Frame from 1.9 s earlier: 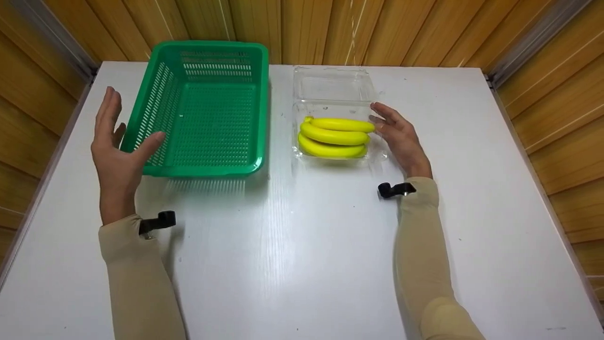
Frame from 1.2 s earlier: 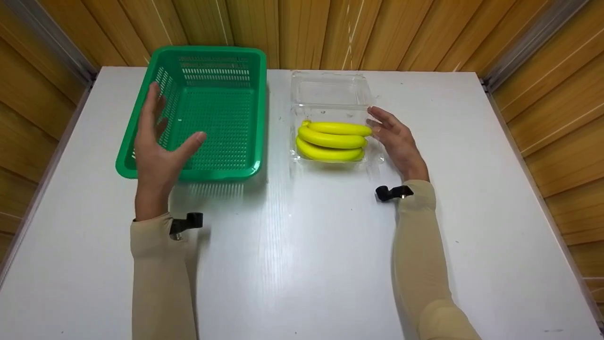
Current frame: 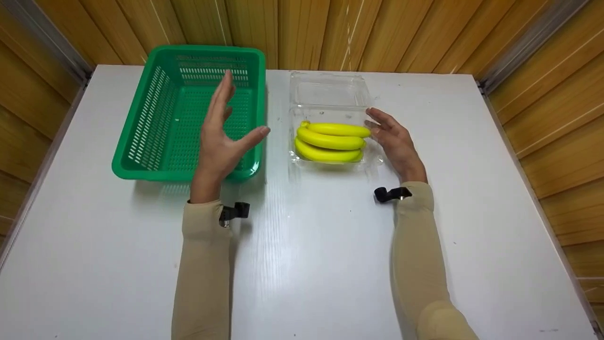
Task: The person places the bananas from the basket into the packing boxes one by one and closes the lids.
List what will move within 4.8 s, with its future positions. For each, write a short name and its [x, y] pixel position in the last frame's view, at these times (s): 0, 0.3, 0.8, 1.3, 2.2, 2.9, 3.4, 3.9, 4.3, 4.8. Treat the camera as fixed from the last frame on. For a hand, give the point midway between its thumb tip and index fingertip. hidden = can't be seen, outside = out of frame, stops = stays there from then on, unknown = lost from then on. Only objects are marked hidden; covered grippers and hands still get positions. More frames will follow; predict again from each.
left hand: [254, 101] [270, 100] [283, 102] [304, 105] [315, 111] [305, 113] [298, 113] [296, 115] stops

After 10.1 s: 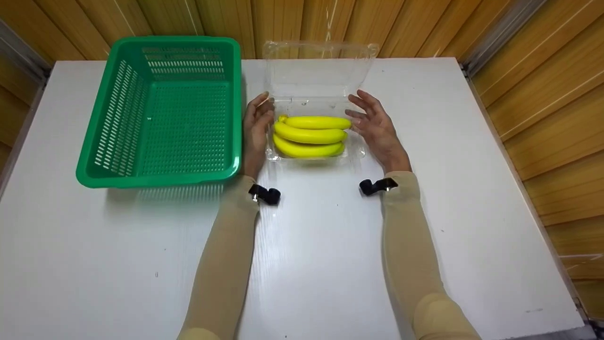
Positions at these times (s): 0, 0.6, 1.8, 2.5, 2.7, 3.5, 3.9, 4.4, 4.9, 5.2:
clear plastic clamshell box with bananas: [312, 112] [313, 116] [313, 125] [313, 127] [313, 128] [315, 129] [316, 129] [315, 121] stops
left hand: [273, 105] [270, 101] [267, 104] [269, 109] [270, 111] [272, 122] [272, 124] [274, 122] [275, 118] [277, 124]
right hand: [360, 108] [359, 109] [366, 104] [363, 106] [362, 109] [363, 116] [365, 121] [365, 115] stops

